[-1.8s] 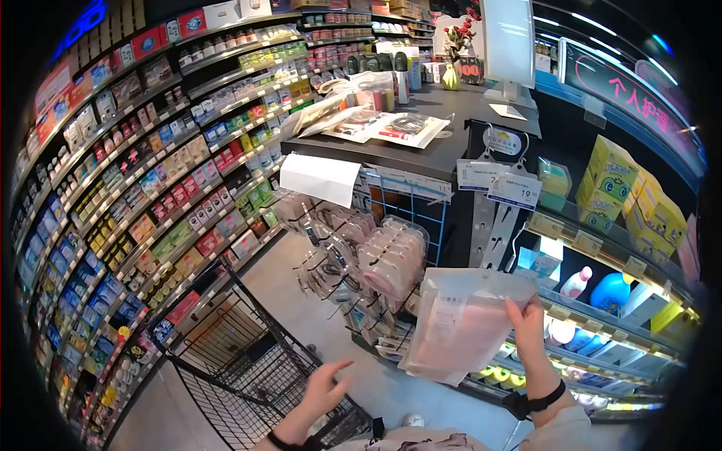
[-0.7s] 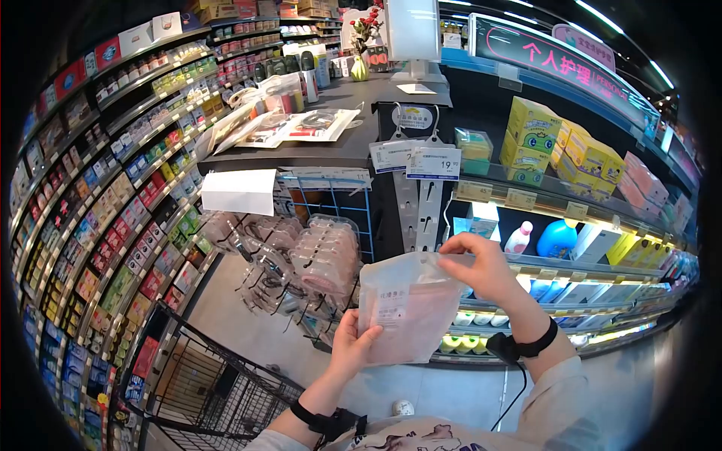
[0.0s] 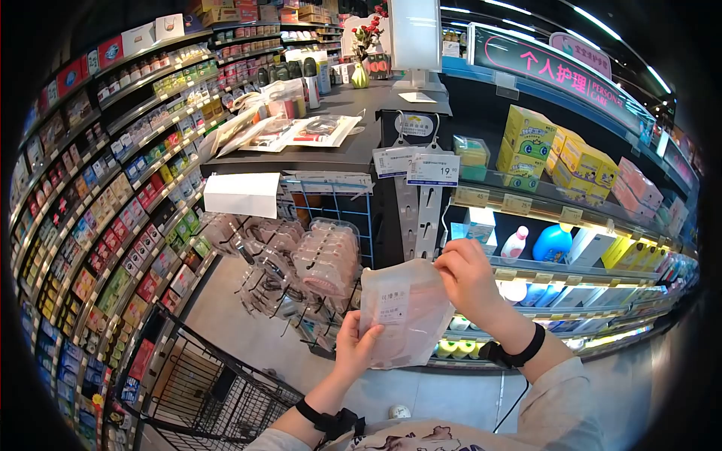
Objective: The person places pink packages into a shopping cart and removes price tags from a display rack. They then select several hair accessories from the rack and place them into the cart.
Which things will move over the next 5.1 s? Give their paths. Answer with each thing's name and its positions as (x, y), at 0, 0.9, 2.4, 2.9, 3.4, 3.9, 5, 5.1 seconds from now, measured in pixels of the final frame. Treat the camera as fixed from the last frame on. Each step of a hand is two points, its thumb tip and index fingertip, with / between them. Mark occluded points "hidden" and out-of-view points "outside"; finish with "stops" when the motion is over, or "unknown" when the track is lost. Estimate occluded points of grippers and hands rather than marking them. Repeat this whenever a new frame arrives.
pink package with white label: (404, 313) (208, 394) (272, 434) stops
pink package with white label: hidden (403, 341) (403, 341) (403, 341) (403, 341) (404, 334) (372, 387) (347, 399)
crumpled white cloth: hidden (266, 447) hidden outside outside hidden hidden hidden
left hand: (381, 326)/(373, 318) (200, 418)/(186, 408) (310, 444)/(312, 440) outside (267, 450)/(257, 447) (368, 343)/(357, 321) (350, 395)/(346, 374) (309, 404)/(308, 395)
right hand: (443, 270)/(441, 263) (443, 292)/(438, 270) (423, 315)/(419, 303) (431, 309)/(425, 297) (430, 310)/(427, 295) (425, 314)/(423, 309) (420, 373)/(406, 365) (401, 372)/(388, 357)

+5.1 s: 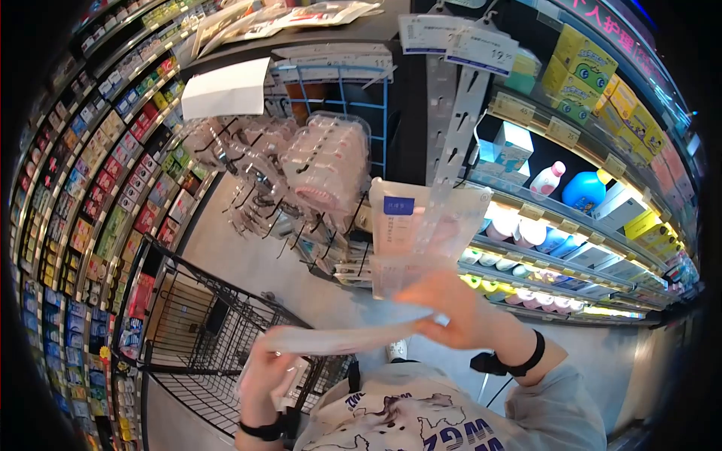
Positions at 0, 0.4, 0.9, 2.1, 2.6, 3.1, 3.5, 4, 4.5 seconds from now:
pink package with white label: (344, 337) (258, 362) (280, 373) hidden hidden hidden hidden hidden hidden
pink package with white label: (397, 277) (397, 277) (397, 277) (416, 299) (397, 303) (315, 352) (259, 383) (281, 384) hidden
left hand: (299, 348)/(298, 337) (234, 370)/(234, 361) (264, 381)/(265, 369) (426, 267)/(425, 264) (388, 297)/(401, 264) (289, 363)/(291, 343) (245, 382)/(242, 377) (293, 320)/(290, 308) (432, 181)/(424, 168)
right hand: (416, 324)/(401, 304) (436, 271)/(433, 251) (437, 270)/(434, 252) (447, 292)/(438, 282) (440, 298)/(434, 294) (394, 324)/(386, 306) (436, 266)/(434, 237) (456, 219)/(473, 185) (447, 216)/(452, 205)

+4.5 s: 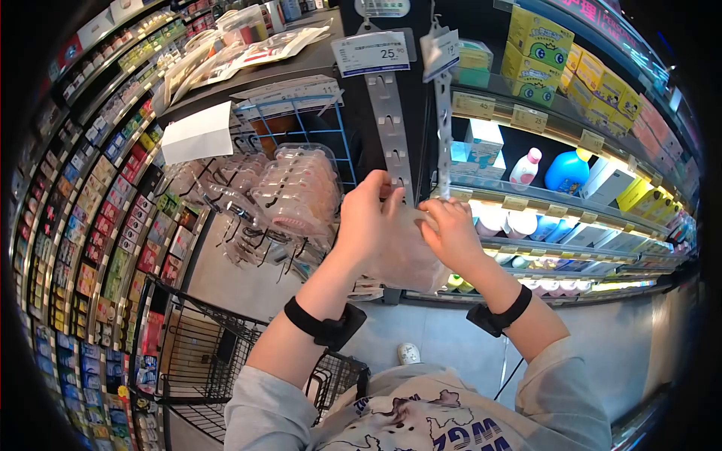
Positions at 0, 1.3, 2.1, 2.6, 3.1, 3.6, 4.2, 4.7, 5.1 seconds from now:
pink package with blue label: (406, 248) (300, 363) (285, 398) (268, 370) (268, 370) (268, 370) hidden hidden hidden
pink package with blue label: hidden (389, 260) (389, 260) (401, 265) (434, 272) (427, 292) (396, 327) (235, 380) (263, 411)
left hand: (399, 193)/(390, 181) (283, 379)/(282, 366) (265, 387)/(247, 375) (372, 269)/(368, 244) (426, 246)/(418, 246) (424, 255)/(419, 258) (358, 331)/(367, 280) (200, 396)/(204, 389) (250, 402)/(247, 395)
right hand: (421, 224)/(423, 213) (363, 339)/(344, 324) (404, 253)/(401, 233) (422, 247)/(421, 237) (451, 258)/(447, 252) (448, 266)/(445, 265) (449, 310)/(439, 308) (385, 295)/(378, 286) (406, 280)/(404, 276)

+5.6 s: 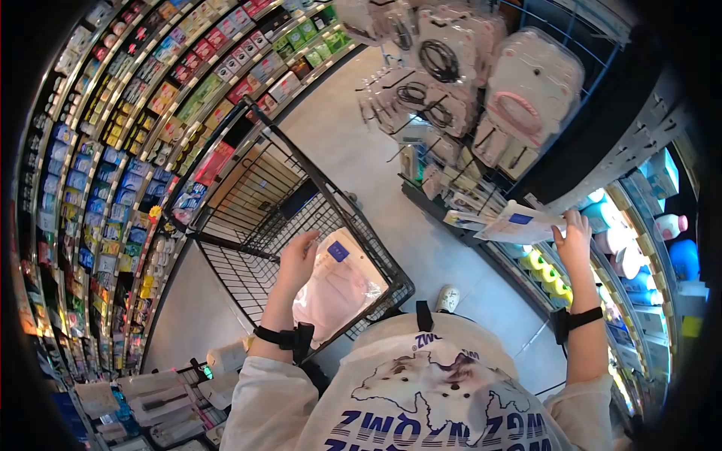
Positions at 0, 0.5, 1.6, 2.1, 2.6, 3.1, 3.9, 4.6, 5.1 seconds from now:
pink package with blue label: (519, 225) (536, 255) (511, 267) (491, 294) (457, 267) (436, 232) (421, 196) (453, 201) (231, 172)
left hand: (317, 245)/(318, 233) (559, 247)/(566, 217) (567, 251)/(556, 240) (513, 268)/(521, 251) (461, 306)/(472, 268) (415, 278)/(421, 245) (404, 258)/(404, 215) (412, 262)/(419, 230) (214, 253)/(209, 234)
right hand: (557, 230)/(564, 216) (564, 260)/(562, 257) (571, 292)/(568, 290) (570, 311)/(569, 306) (576, 292)/(573, 285) (608, 254)/(638, 214) (598, 199)/(617, 164) (590, 220)/(609, 182) (551, 250)/(546, 226)

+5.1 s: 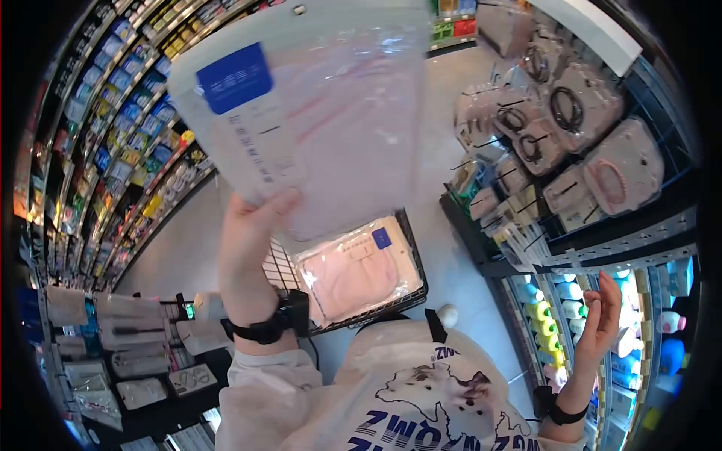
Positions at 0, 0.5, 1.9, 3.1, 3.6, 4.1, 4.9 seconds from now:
pink package with blue label: (316, 118) (354, 271) (355, 261) (364, 266) (368, 271) (373, 265) (384, 258)
left hand: (296, 197)/(295, 173) (335, 268)/(337, 233) (344, 279)/(350, 253) (349, 270)/(354, 233) (354, 273)/(362, 242) (351, 270)/(352, 240) (353, 272)/(346, 233)
right hand: (597, 303)/(600, 282) (521, 292)/(514, 281) (456, 259)/(448, 249) outside outside outside (661, 276)/(674, 279)

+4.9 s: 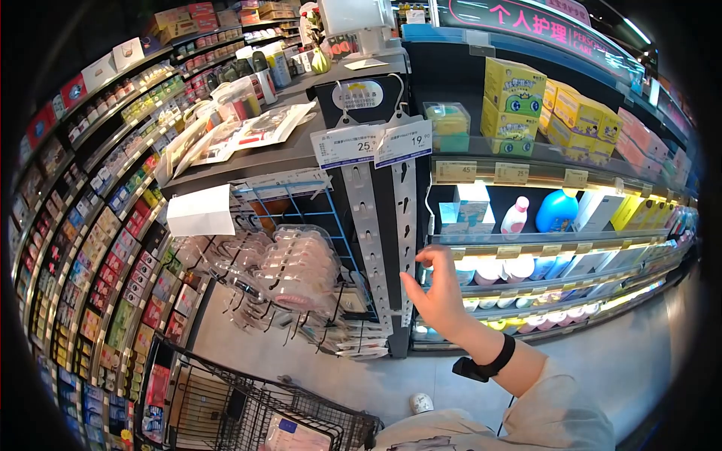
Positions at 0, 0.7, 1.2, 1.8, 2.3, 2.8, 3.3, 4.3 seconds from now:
pink package with blue label: (298, 437) (298, 441) (300, 436) (299, 436) outside outside outside outside
left hand: outside/(261, 443) outside/(266, 445) outside/(266, 444) outside/(265, 444) outside/(264, 450) outside outside outside/(253, 442)
right hand: (406, 278)/(420, 260) (406, 264)/(422, 247) (407, 269)/(422, 251) (408, 290)/(422, 270) (381, 355)/(373, 347) (344, 395)/(336, 390) (336, 413)/(327, 409) (334, 426)/(326, 422)

